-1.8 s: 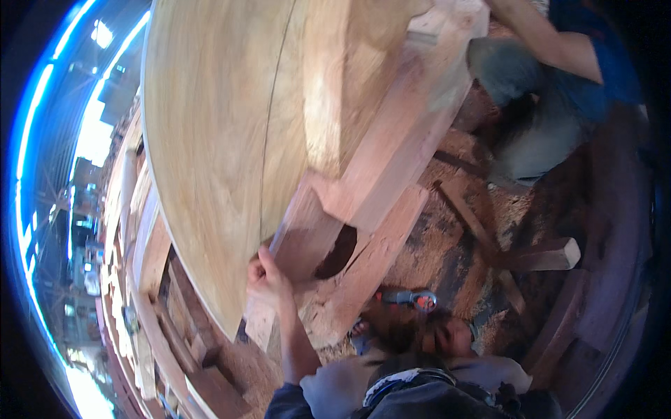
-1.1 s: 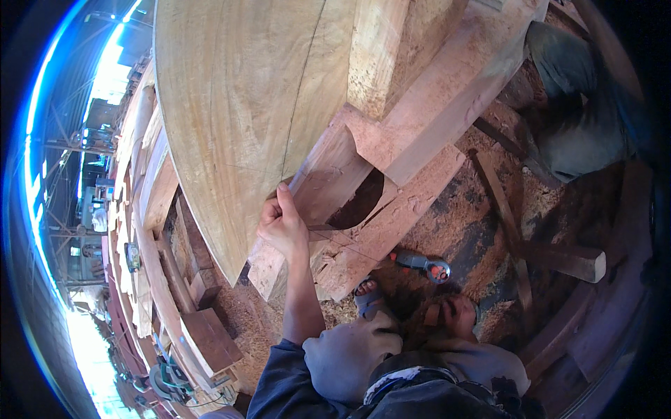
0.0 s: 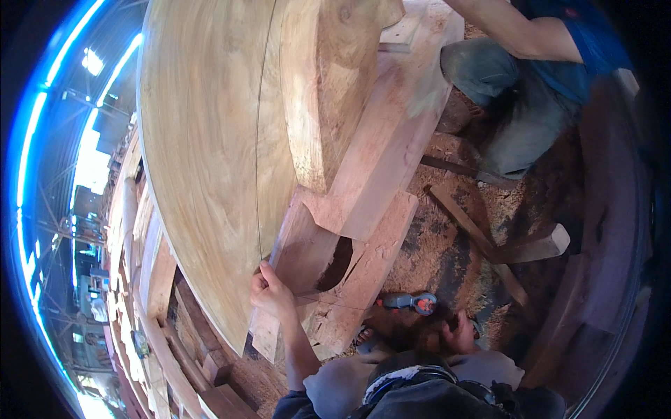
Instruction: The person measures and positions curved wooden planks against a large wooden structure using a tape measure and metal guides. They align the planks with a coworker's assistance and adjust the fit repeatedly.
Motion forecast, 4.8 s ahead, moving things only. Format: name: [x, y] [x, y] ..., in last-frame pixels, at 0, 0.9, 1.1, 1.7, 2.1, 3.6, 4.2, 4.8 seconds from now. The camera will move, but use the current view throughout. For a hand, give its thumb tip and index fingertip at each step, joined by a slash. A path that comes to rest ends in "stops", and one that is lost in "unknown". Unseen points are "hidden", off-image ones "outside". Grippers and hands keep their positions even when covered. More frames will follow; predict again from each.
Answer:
left hand: [262, 263]/[272, 277] [267, 259]/[277, 274] [268, 259]/[281, 275] [268, 259]/[280, 275] [268, 260]/[280, 274] [265, 259]/[275, 275] [265, 259]/[276, 275] [382, 299]/[372, 309]
right hand: [444, 324]/[453, 316] [284, 193]/[302, 176] [273, 177]/[292, 162] [270, 179]/[289, 165] [266, 176]/[285, 158] [268, 185]/[289, 163] [361, 254]/[362, 226] [422, 323]/[421, 293]

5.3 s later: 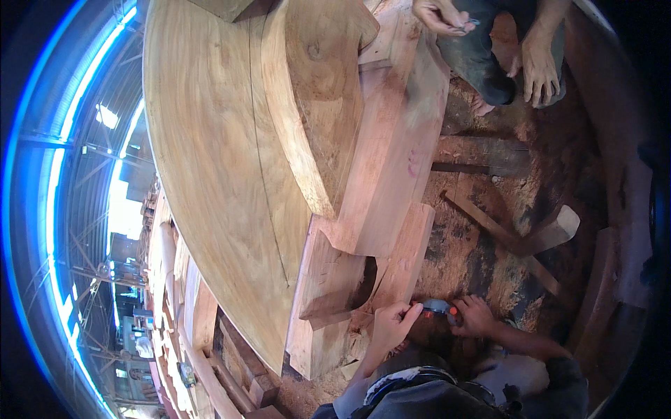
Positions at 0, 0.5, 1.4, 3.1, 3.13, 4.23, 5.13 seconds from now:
orange and black ink line reel: [438, 308] [470, 304] hidden hidden hidden hidden outside
left hand: [418, 306]/[411, 314] [372, 299]/[374, 312] unknown
right hand: [454, 331]/[455, 303] [479, 331]/[484, 311] unknown

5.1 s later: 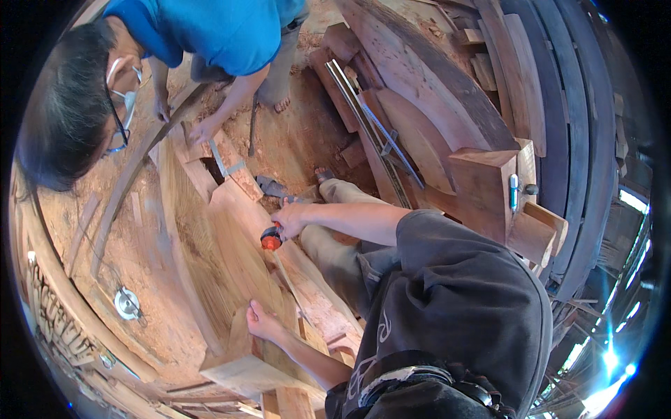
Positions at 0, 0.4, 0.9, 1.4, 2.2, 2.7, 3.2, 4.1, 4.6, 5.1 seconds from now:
orange and black ink line reel: [273, 237] [261, 240] [260, 241] [267, 253] stops
left hand: [252, 301]/[257, 302] [260, 287]/[262, 289] [267, 298]/[265, 301] [257, 312]/[261, 315] [255, 321]/[262, 328] stops
right hand: [284, 241]/[279, 226] [265, 234]/[260, 228] [259, 232]/[255, 234] [263, 245]/[260, 247] [268, 242]/[261, 242] [264, 238]/[256, 242] stops

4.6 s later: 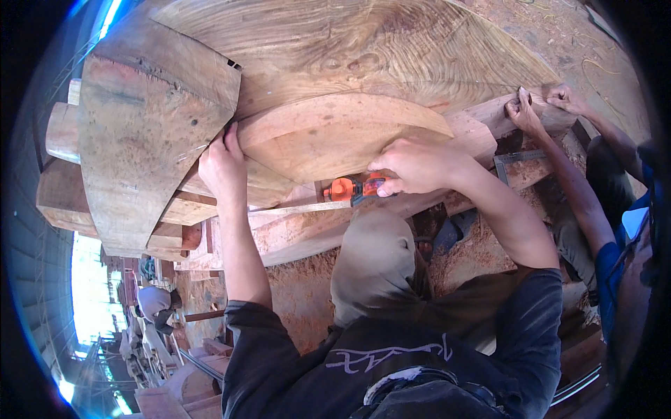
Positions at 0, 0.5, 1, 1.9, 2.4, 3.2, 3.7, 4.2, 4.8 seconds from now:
left hand: [234, 126]/[225, 130] [235, 121]/[226, 128] [237, 128]/[227, 131] [246, 146]/[246, 135] [254, 139]/[248, 137] [250, 98]/[238, 108] [248, 99]/[236, 111] stops
right hand: [387, 193]/[380, 173] [386, 195]/[386, 176] [389, 193]/[386, 174] [380, 177]/[373, 154] [388, 179]/[378, 154] [395, 189]/[385, 169] [391, 199]/[389, 183] stops

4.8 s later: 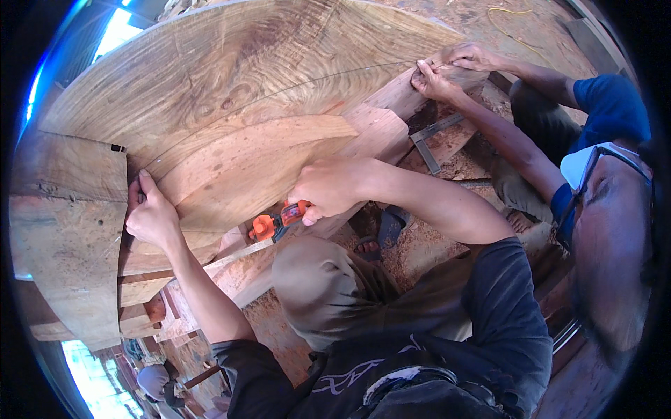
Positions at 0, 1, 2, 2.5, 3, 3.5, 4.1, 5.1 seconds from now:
right hand: [311, 221]/[309, 206] [270, 147]/[269, 132] [291, 107]/[289, 98] [293, 102]/[290, 93] [294, 99]/[289, 91] [291, 97]/[287, 93] [289, 99]/[289, 97] [311, 178]/[306, 158]

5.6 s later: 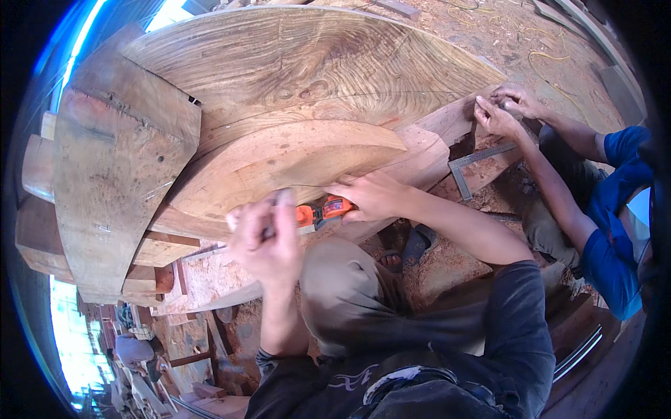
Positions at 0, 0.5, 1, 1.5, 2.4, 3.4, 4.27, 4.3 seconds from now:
orange and black ink line reel: [321, 211] [369, 224] [426, 239] [493, 264] [542, 348] [541, 333] [562, 330] [562, 330]
left hand: [288, 195]/[282, 196] [377, 185]/[371, 184] [416, 207]/[410, 204] [533, 223]/[518, 231] [581, 297]/[578, 294] unknown
right hand: [347, 217]/[332, 188] [378, 193]/[365, 181] [433, 240]/[427, 224] [496, 249]/[504, 243] [536, 335]/[542, 341] [561, 319]/[567, 326] [566, 305]/[572, 317] [565, 305]/[571, 317]

